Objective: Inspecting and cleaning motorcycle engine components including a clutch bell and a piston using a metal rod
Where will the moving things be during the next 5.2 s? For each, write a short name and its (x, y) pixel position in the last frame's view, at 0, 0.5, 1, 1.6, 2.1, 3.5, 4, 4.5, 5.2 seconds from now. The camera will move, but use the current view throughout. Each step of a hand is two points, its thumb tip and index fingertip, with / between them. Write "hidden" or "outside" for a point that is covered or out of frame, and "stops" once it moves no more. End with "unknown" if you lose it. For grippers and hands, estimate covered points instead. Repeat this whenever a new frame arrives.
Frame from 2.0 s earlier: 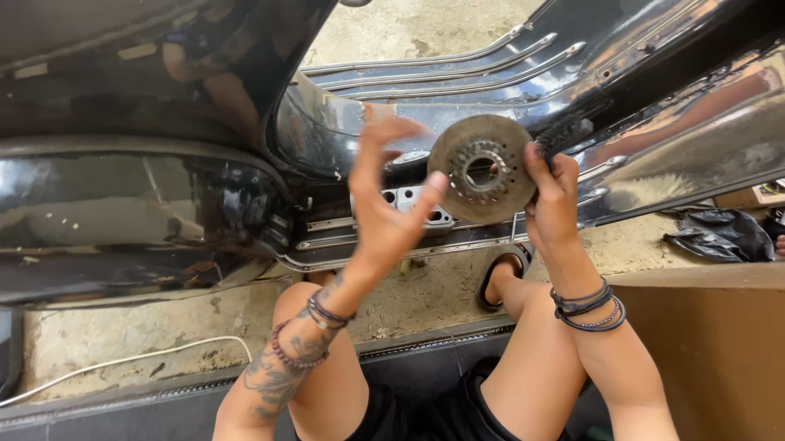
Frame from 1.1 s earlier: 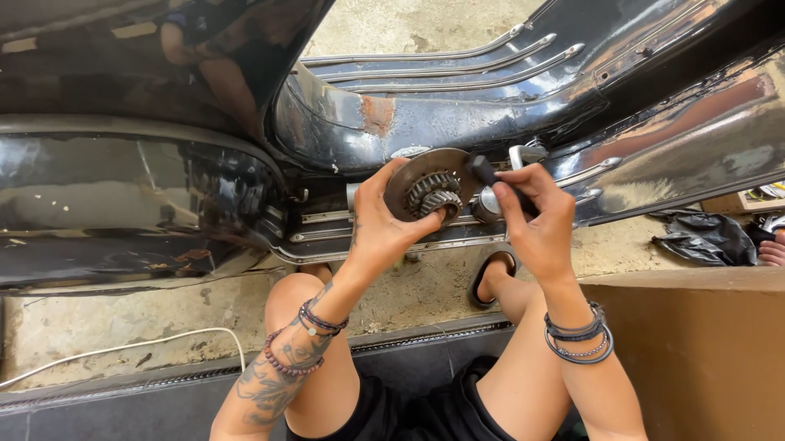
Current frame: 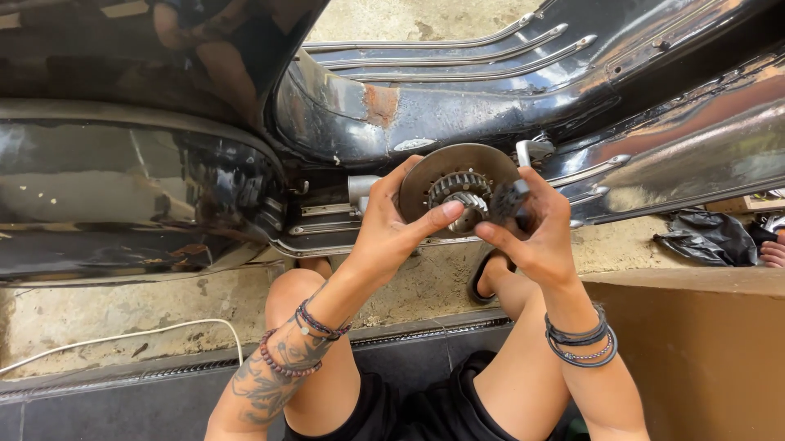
round clutch plate with gear: (460, 192) (478, 207) (484, 211) (477, 202) (480, 208) (462, 207) (455, 203) (453, 194) (458, 217)
blue-handled black brush: (512, 202) (576, 210) (589, 213) (543, 217) (565, 220) (515, 202) (525, 187) (480, 268) (622, 283)
left hand: (463, 204)/(454, 175) (460, 203)/(461, 194) (465, 212)/(464, 197) (471, 224)/(460, 179) (473, 229)/(468, 180) (424, 173)/(445, 182) (416, 170)/(434, 184) (426, 179)/(441, 189) (450, 191)/(479, 202)
right hand: (476, 228)/(498, 196) (516, 212)/(516, 211) (527, 208)/(518, 216) (496, 226)/(513, 197) (507, 218)/(518, 206) (478, 228)/(496, 196) (496, 209)/(501, 199) (446, 235)/(455, 221) (552, 297)/(554, 217)

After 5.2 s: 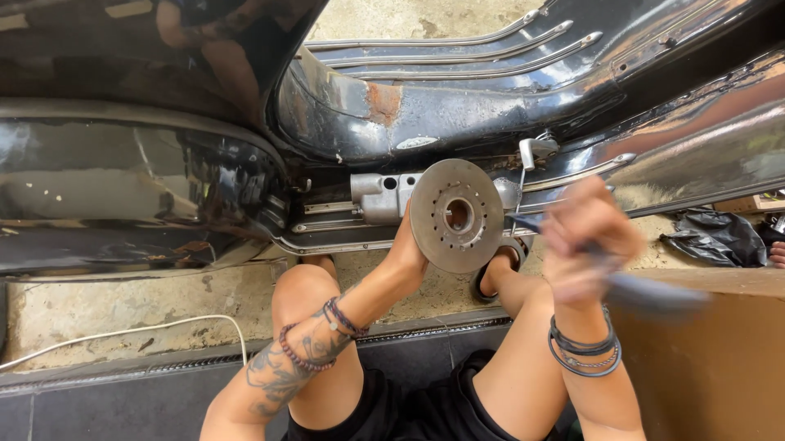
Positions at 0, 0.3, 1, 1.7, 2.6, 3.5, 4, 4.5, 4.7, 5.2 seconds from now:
round clutch plate with gear: (456, 216) (462, 227) (474, 249) (422, 210) (418, 217) (445, 246) (442, 248) (439, 243) (440, 248) (417, 243)
blue-handled black brush: (619, 282) (585, 290) (658, 286) (448, 250) (527, 198) (455, 251) (496, 200) (466, 234) (440, 291) (498, 218)
left hand: (449, 190)/(478, 200) (449, 199)/(479, 212) (470, 216)/(479, 223) (444, 210)/(453, 198) (429, 200)/(447, 210) (441, 210)/(453, 225) (437, 211)/(450, 223) (433, 211)/(448, 222) (435, 215)/(450, 222) (417, 203)/(423, 218)
right hand: (549, 296)/(552, 215) (742, 344)/(692, 328) (646, 235)/(586, 275) (455, 245)/(457, 242) (506, 195)/(514, 197) (472, 240)/(479, 244) (489, 211)/(492, 216) (467, 243)/(475, 250) (456, 265)/(465, 272) (487, 225)/(491, 226)

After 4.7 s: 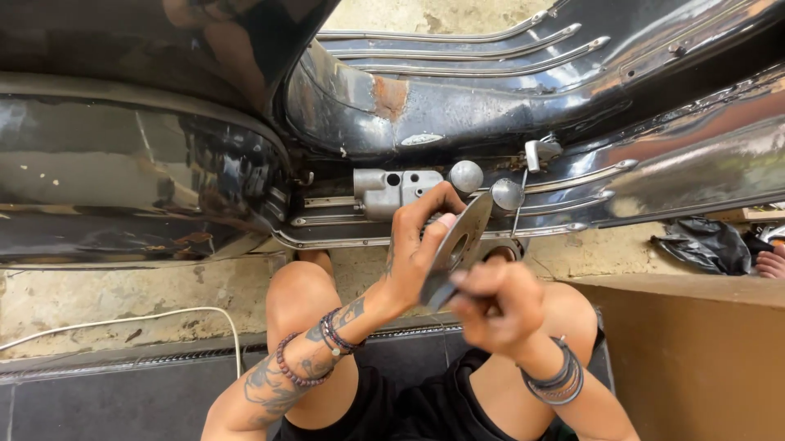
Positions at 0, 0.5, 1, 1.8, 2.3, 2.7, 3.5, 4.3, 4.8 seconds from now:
round clutch plate with gear: (455, 249) (432, 242) (408, 235) (425, 229) (429, 235) (437, 223) (421, 225) (472, 254) (469, 257)
blue-handled black brush: (451, 292) (513, 220) (500, 248) (448, 290) (548, 227) (496, 240) (440, 279) (508, 260) (478, 272)
left hand: (453, 214)/(465, 222) (434, 202)/(437, 216) (432, 215)/(428, 223) (461, 209)/(455, 215) (462, 210)/(458, 214) (442, 190)/(439, 205) (420, 186)/(417, 204) (477, 219)/(488, 222) (482, 221)/(479, 240)
right hand: (469, 266)/(477, 273) (501, 227)/(505, 227) (493, 241)/(502, 238) (448, 285)/(455, 278) (519, 227)/(532, 224) (476, 250)/(486, 238) (435, 280)/(450, 265) (494, 266)/(502, 249) (478, 273)/(488, 265)

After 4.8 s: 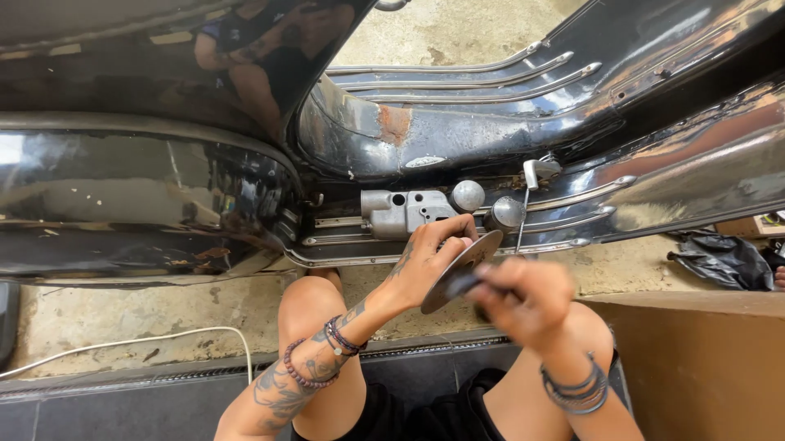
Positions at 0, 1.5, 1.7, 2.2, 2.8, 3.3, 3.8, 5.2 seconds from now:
round clutch plate with gear: (461, 271) (464, 264) (464, 278) (463, 313) (465, 257) (465, 259) (464, 252) (437, 243)
blue-handled black brush: (469, 284) (486, 244) (428, 256) (494, 214) (475, 259) (478, 252) (485, 209) (458, 278)
left hand: (472, 236)/(471, 254) (474, 257)/(453, 233) (477, 275)/(460, 250) (483, 312)/(458, 279) (465, 224)/(475, 241) (470, 225)/(475, 241) (463, 215)/(472, 232) (450, 212)/(456, 236)
right hand: (468, 285)/(478, 278) (487, 267)/(540, 218) (422, 305)/(450, 233) (508, 224)/(509, 168) (460, 300)/(492, 261) (471, 281)/(489, 251) (530, 230)/(511, 214) (422, 322)/(450, 291)

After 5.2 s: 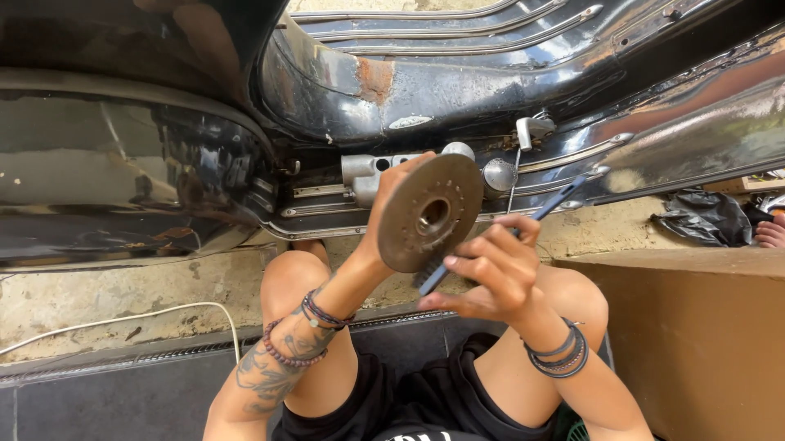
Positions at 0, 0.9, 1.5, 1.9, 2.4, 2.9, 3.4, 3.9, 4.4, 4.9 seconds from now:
round clutch plate with gear: (430, 213) (452, 221) (405, 166) (390, 162) (393, 162) (414, 173) (357, 151) (337, 200) (341, 186) (346, 189)
blue-handled black brush: (460, 260) (605, 188) (468, 163) (460, 183) (455, 199) (461, 191) stops
thin twisted metal rod: (514, 180) (514, 180) (514, 180) (514, 180) (514, 180) (514, 180) (526, 163) (551, 179) (529, 188) (474, 163)
left hand: (445, 178)/(451, 204) (450, 184)/(455, 198) (369, 146)/(405, 158) (362, 155)/(391, 167) (363, 155)/(392, 168) (374, 155)/(408, 173) (344, 130)/(353, 137) (342, 189)/(326, 182) (341, 172)/(326, 169) (345, 172)/(323, 168)
right hand: (417, 300)/(447, 265) (561, 197)/(578, 179) (477, 184)/(482, 170) (427, 154)/(436, 155) (449, 165)/(448, 158) (523, 186)/(526, 179) (518, 184)/(526, 172) (557, 185)/(559, 187) (522, 190)/(540, 199) (464, 181)/(467, 140)

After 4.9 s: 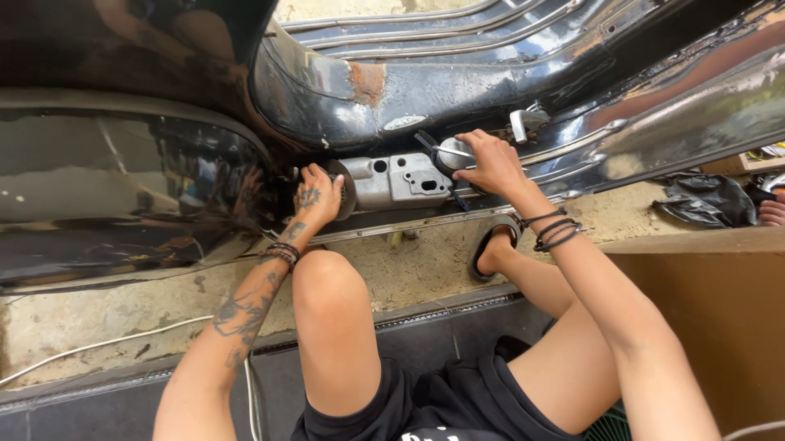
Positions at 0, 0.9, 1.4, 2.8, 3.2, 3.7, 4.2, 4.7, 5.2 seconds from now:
round clutch plate with gear: (341, 191) (324, 195) stops
thin twisted metal rod: (459, 153) (583, 136) (712, 198) (546, 217) (592, 188) (545, 232) (554, 264) (560, 268) (560, 255)
silver metal piston: (453, 156) (490, 144) (500, 208) (372, 197) (385, 219) (387, 199) (363, 197) (350, 191) (367, 191)
left hand: (340, 176)/(318, 172) (474, 106)/(453, 110) (462, 158)/(524, 181) (396, 218)/(442, 202) (361, 195)/(423, 189) (382, 204)/(457, 179) (393, 206)/(451, 180) (403, 225)/(452, 185) (415, 228)/(453, 187)
right hand: (458, 177)/(458, 137) (494, 126)/(499, 111) (657, 166)/(586, 149) (521, 193)/(490, 216) (585, 205)/(606, 181) (504, 236)/(501, 222) (505, 265)/(480, 257) (506, 269)/(482, 269) (484, 258)/(469, 267)

